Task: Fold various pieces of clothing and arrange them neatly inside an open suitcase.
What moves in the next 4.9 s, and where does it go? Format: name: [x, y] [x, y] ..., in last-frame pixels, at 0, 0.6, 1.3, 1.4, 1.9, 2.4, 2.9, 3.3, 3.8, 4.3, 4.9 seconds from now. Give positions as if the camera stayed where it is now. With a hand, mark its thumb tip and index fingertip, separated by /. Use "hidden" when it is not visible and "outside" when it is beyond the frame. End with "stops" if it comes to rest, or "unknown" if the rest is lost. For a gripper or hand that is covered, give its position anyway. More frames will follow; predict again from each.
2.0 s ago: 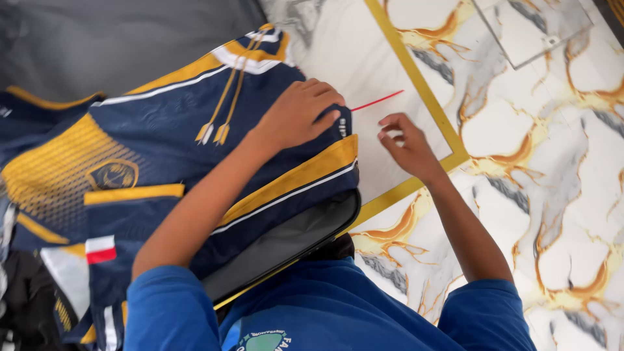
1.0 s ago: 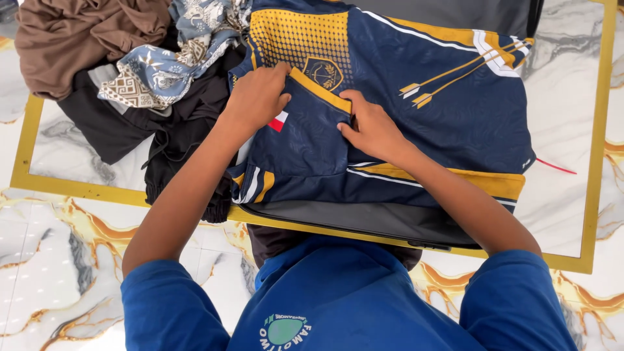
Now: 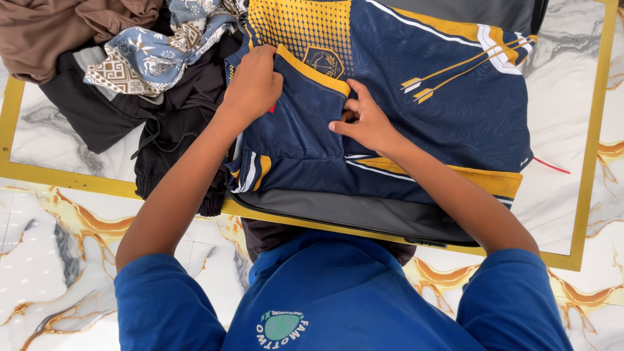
navy and yellow jersey: [382, 98] [375, 101] [367, 98] [366, 97] [371, 96] [375, 94] [376, 101] [352, 107] stops
left hand: [270, 72]/[271, 52] [264, 139]/[270, 138] [254, 134]/[265, 132] [246, 110]/[244, 100] [271, 155]/[280, 120] [276, 146]/[271, 117] [348, 39]/outside [396, 25]/[379, 13] [394, 28]/[371, 20] stops
right hand: [332, 127]/[347, 82] [339, 171]/[335, 160] [331, 179]/[323, 163] [327, 169]/[316, 154] [296, 187]/[283, 144] [319, 184]/[307, 148] [397, 96]/[410, 60] [458, 35]/[469, 25] [460, 40]/[467, 51] stops

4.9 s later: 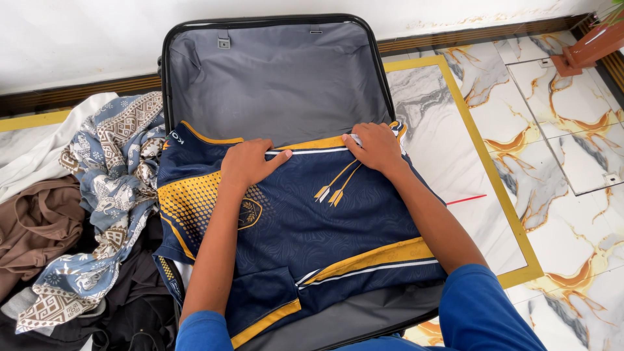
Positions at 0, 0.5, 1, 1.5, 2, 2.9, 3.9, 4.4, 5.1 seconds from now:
navy and yellow jersey: [293, 222] [293, 223] [294, 223] [292, 218] [304, 245] [293, 237] [289, 236] [297, 238] [308, 238]
left hand: [290, 153]/[270, 153] [291, 154]/[270, 153] [291, 156]/[271, 153] [282, 149]/[262, 147] [281, 211]/[273, 199] [382, 197]/[382, 188] [431, 185]/[433, 155] [391, 174]/[396, 151] [198, 167]/[177, 149]
right hand: [344, 138]/[355, 139] [345, 138]/[357, 139] [347, 138]/[359, 136] [376, 137]/[377, 130] [420, 169]/[419, 162] [418, 164]/[412, 168] [442, 160]/[434, 160] [425, 163]/[440, 143] [259, 189]/[263, 162]

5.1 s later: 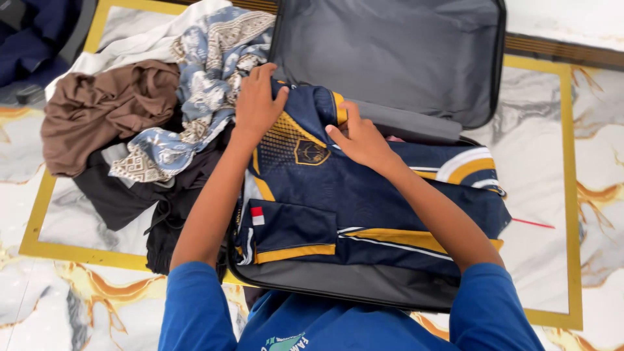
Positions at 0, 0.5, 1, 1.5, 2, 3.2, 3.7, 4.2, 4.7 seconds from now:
navy and yellow jersey: [356, 190] [354, 189] [353, 187] [361, 192] [360, 194] [361, 193] [363, 194] [362, 198] [364, 201]
left hand: [285, 89]/[274, 66] [281, 77]/[276, 75] [267, 117]/[271, 101] [241, 124]/[245, 115] [260, 121]/[253, 104] [248, 121]/[246, 114] [247, 118]/[245, 118] [352, 169]/[361, 146] [332, 176]/[336, 167]
right hand: [330, 128]/[342, 106] [321, 112]/[331, 99] [336, 110]/[336, 96] [321, 194]/[306, 194] [287, 213]/[277, 185] [302, 166]/[304, 135] [318, 134]/[319, 129] [360, 174]/[363, 141] [398, 183]/[404, 151]

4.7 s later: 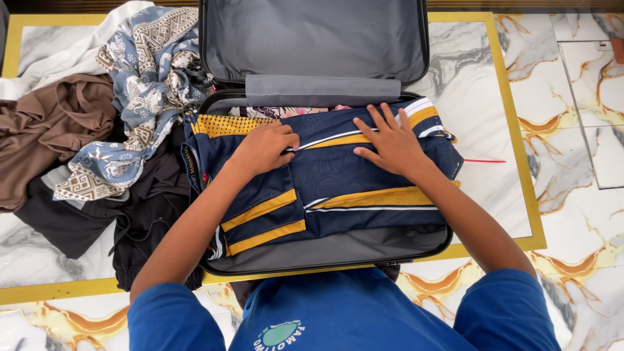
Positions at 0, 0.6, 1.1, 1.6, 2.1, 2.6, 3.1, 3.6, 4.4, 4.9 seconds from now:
navy and yellow jersey: [327, 175] [321, 176] [331, 170] [327, 173] [328, 173] [327, 173] [326, 170] [326, 170] [318, 171] [303, 170]
left hand: [290, 158]/[292, 148] [270, 183]/[275, 156] [252, 219]/[262, 178] [266, 213]/[253, 184] [227, 146]/[215, 130] [218, 141]/[185, 123] [209, 146]/[196, 138] [222, 166]/[211, 131] [222, 169]/[206, 126] [179, 154]/[169, 116]
right hand: [356, 151]/[356, 119] [329, 168]/[320, 137] [296, 182]/[291, 173] [279, 181]/[283, 176] [273, 135]/[278, 129] [266, 138]/[266, 122] [221, 202]/[218, 144] [226, 214]/[230, 145] [220, 219]/[217, 149] [189, 218]/[183, 133]

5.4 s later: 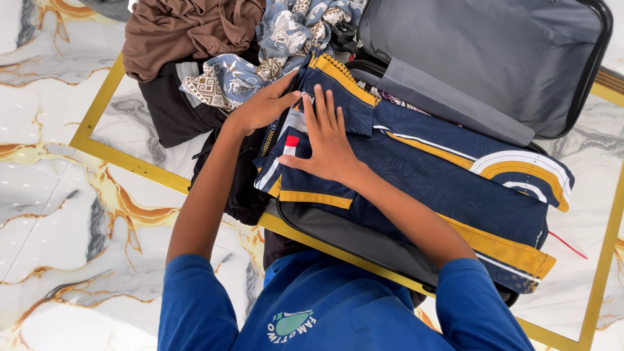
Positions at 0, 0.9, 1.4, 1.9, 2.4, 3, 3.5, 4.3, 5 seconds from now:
navy and yellow jersey: [404, 171] [424, 183] [412, 195] [409, 187] [409, 188] [417, 187] [416, 187] [418, 189] [395, 188]
left hand: [299, 94]/[300, 69] [378, 112]/[385, 76] [541, 218]/[558, 211] [566, 239]/[575, 229] [578, 235]/[576, 229] [539, 279]/[578, 244] [551, 273]/[556, 270] [553, 266]/[574, 246] [487, 187]/[497, 174]
right hand: [281, 161]/[309, 96] [361, 166]/[374, 125] [525, 233]/[540, 225] [553, 252]/[552, 245] [544, 248]/[548, 246] [573, 242]/[557, 236] [570, 241]/[568, 235] [553, 267]/[560, 236] [468, 221]/[479, 178]

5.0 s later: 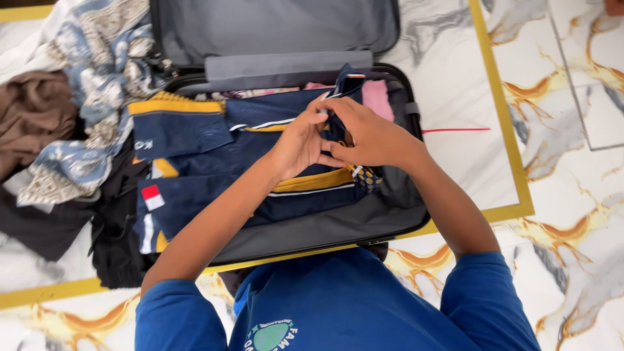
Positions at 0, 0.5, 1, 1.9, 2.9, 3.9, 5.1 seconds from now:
navy and yellow jersey: [258, 161] [243, 158] [239, 154] [243, 156] [246, 154] [286, 143] [297, 149]
left hand: [323, 113]/[336, 94] [259, 141]/[247, 121] [247, 142]/[237, 118] [275, 159]/[248, 113] [283, 170]/[256, 113] [319, 166]/[302, 108] [344, 172]/[328, 112]
right hand: [331, 150]/[319, 108] [270, 174]/[254, 126] [267, 187]/[254, 121] [269, 186]/[262, 113] [329, 145]/[336, 130] [372, 120]/[374, 97] [380, 135]/[377, 93]

